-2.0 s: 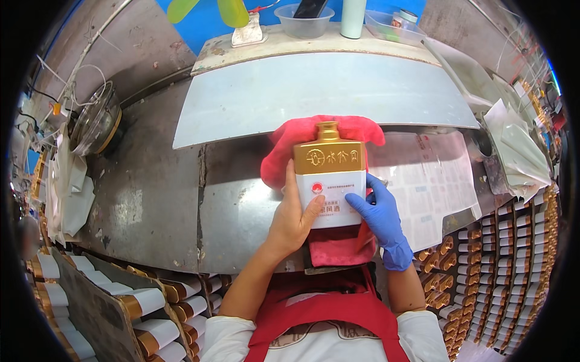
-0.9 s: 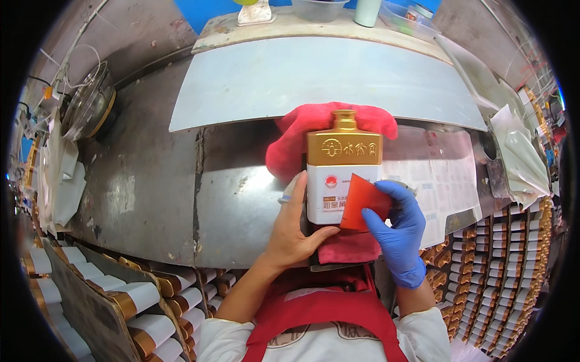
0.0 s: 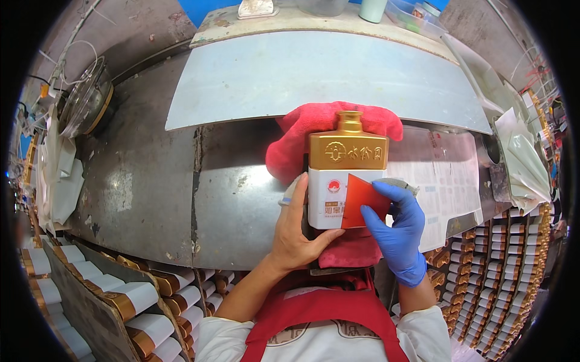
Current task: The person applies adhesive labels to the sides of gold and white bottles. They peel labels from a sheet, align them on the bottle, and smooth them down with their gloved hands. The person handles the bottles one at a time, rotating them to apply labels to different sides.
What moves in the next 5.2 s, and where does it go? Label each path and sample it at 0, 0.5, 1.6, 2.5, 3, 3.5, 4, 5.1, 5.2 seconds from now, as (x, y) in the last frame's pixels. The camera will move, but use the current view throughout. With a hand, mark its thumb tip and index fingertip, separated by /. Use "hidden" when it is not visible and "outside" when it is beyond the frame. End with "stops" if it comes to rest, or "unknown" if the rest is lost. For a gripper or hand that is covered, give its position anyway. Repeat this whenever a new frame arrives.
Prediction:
gold and white bottle: (347, 176) (345, 176) (343, 176) (340, 172) (344, 174) (343, 175) (347, 174) (323, 178) (324, 177)
red plastic scraper: (364, 201) (363, 199) (387, 235) (371, 224) (408, 203) (388, 201) (338, 240) (412, 218) (421, 219)
left hand: (338, 231)/(301, 177) (338, 231)/(299, 175) (321, 200)/(302, 163) (323, 185)/(308, 159) (329, 202)/(302, 159) (322, 228)/(305, 177) (326, 228)/(294, 174) (301, 230)/(282, 178) (302, 231)/(282, 179)
right hand: (365, 210)/(375, 186) (363, 205)/(373, 180) (382, 200)/(384, 186) (360, 193)/(374, 171) (412, 187)/(404, 176) (386, 202)/(401, 181) (351, 252)/(338, 249) (409, 229)/(408, 215) (424, 217)/(422, 206)

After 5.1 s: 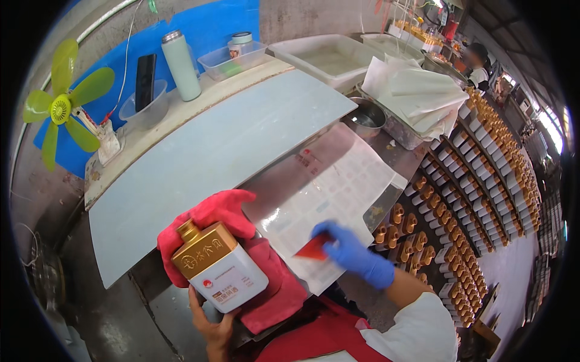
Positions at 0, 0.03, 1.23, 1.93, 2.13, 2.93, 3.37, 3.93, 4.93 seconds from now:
gold and white bottle: (218, 267) (219, 266) (217, 272) (212, 277) (214, 276) (220, 264) stops
red plastic scraper: (314, 248) (328, 239) (381, 211) (394, 180) (400, 178) (369, 211) (253, 286) (246, 258) (243, 249)
small thin label strip: hidden hidden hidden hidden (380, 162) (306, 211) (202, 270) (202, 240) (201, 232)
left hand: (237, 308)/(193, 283) (238, 309)/(193, 284) (233, 311)/(189, 289) (225, 315)/(186, 294) (228, 314)/(188, 293) (207, 301)/(190, 288) (194, 279)/(196, 265) (194, 247)/(192, 242) (192, 240)/(189, 239)
right hand: (317, 258)/(308, 248) (328, 237)/(322, 229) (375, 186)/(365, 172) (376, 165)/(382, 162) (382, 159)/(383, 161) (336, 191)/(337, 189) (208, 266)/(207, 262) (210, 234)/(212, 231) (211, 227)/(214, 224)

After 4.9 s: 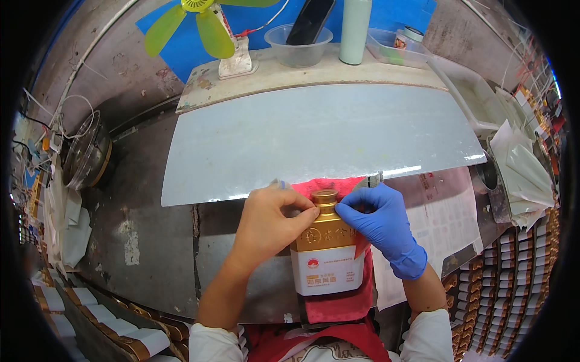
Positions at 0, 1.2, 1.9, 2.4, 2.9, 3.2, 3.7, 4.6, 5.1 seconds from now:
gold and white bottle: (327, 248) (327, 248) (323, 249) (325, 247) (329, 247) (332, 248) (329, 247) (325, 266) (328, 282)
red plastic scraper: (362, 246) (365, 246) (372, 258) (376, 266) (390, 261) (399, 257) (384, 226) hidden hidden
left hand: (314, 211)/(308, 208) (316, 209)/(322, 191) (319, 209)/(322, 191) (308, 202)/(309, 174) (333, 302)/(312, 257) (337, 281)/(318, 227) (332, 259)/(309, 212) (330, 302)/(329, 244) (358, 329)/(310, 276)
right hand: (342, 208)/(343, 206) (344, 206)/(348, 206) (351, 240)/(338, 201) (366, 214)/(354, 178) (348, 225)/(299, 212) (394, 207)/(357, 171) (343, 195)/(330, 189) (336, 227)/(306, 221) (333, 255)/(300, 244)

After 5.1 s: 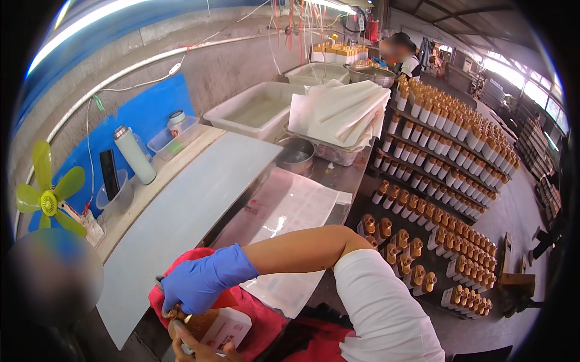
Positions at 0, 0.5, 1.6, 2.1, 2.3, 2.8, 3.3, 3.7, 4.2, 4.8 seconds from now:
gold and white bottle: (213, 328) (219, 336) (229, 140) hidden hidden hidden (211, 148) stops
gold and white bottle: hidden hidden hidden hidden hidden hidden outside (204, 307) stops
red plastic scraper: hidden hidden (247, 124) (218, 160) (205, 178) (175, 227) (258, 288) (283, 255) (302, 227) (320, 266)
left hand: (232, 342)/(175, 327) (143, 314)/(171, 302) (167, 352)/(164, 339) unknown
right hand: (186, 310)/(171, 316) (216, 330)/(210, 329) (207, 115)/(217, 115) unknown

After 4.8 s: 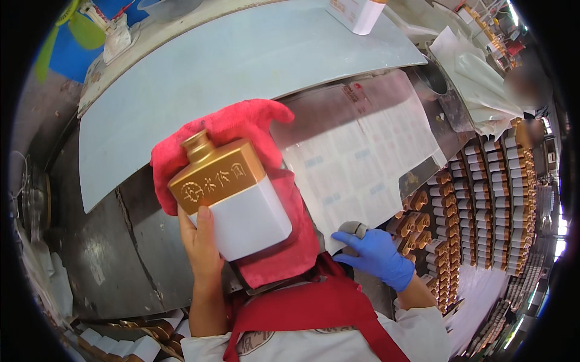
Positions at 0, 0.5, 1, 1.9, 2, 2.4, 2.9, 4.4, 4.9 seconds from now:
red plastic scraper: (386, 211) (375, 262) (404, 202) (402, 170) (430, 164) (536, 131) (459, 181) (337, 265) (310, 235)
translucent white cover sheet: (358, 154) (357, 158) (363, 146) (394, 120) (414, 127) (493, 85) (467, 75) stops
clear label with text and barcode: hidden hidden hidden hidden hidden hidden hidden (257, 269) (247, 233)
left hand: (199, 207)/(194, 185) (203, 199)/(201, 182) (205, 198)/(203, 182) (202, 198)/(202, 181) (203, 198)/(201, 181) (193, 206)/(194, 189) (196, 204)/(196, 187) (233, 271)/(242, 256) (224, 221)/(211, 223)
right hand: (340, 252)/(338, 233) (347, 242)/(346, 235) (384, 175)/(381, 174) (390, 146)/(392, 124) (418, 134)/(413, 119) (538, 109)/(531, 97) (460, 149)/(455, 148) (280, 257)/(281, 242) (262, 205)/(273, 196)

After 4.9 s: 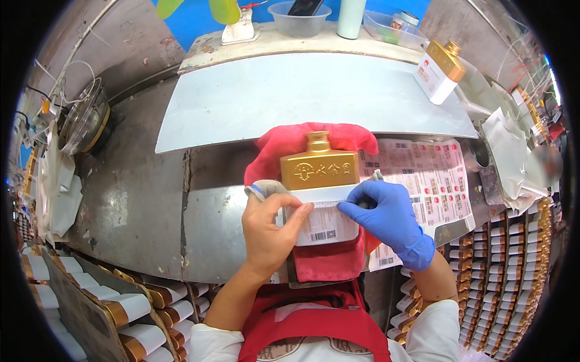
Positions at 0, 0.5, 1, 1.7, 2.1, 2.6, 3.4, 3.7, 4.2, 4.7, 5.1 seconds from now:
red plastic scraper: (372, 241) (374, 238) hidden hidden hidden hidden hidden (392, 234) (371, 246) (375, 251) (382, 265)
clear label with text and barcode: (324, 224) (325, 214) (324, 215) (331, 210) (331, 212) (328, 213) (328, 213) (326, 214) (325, 215) (326, 215) (330, 215)
left hand: (310, 207)/(298, 205) (300, 207)/(269, 176) (313, 230)/(277, 181) (327, 223)/(325, 186) (321, 231)/(323, 195) (307, 227)/(310, 192) (307, 215)/(311, 179) (294, 227)/(295, 186) (306, 240)/(285, 190) (302, 241)/(307, 234) (314, 245)/(309, 235)
right hand: (344, 206)/(352, 203) (354, 204)/(368, 175) (340, 233)/(356, 191) (335, 229)/(357, 186) (338, 234)/(354, 193) (342, 216)/(354, 181) (338, 226)/(351, 189) (389, 213)/(376, 204) (372, 238)/(366, 217) (378, 242)/(372, 224) (371, 246)/(369, 235)

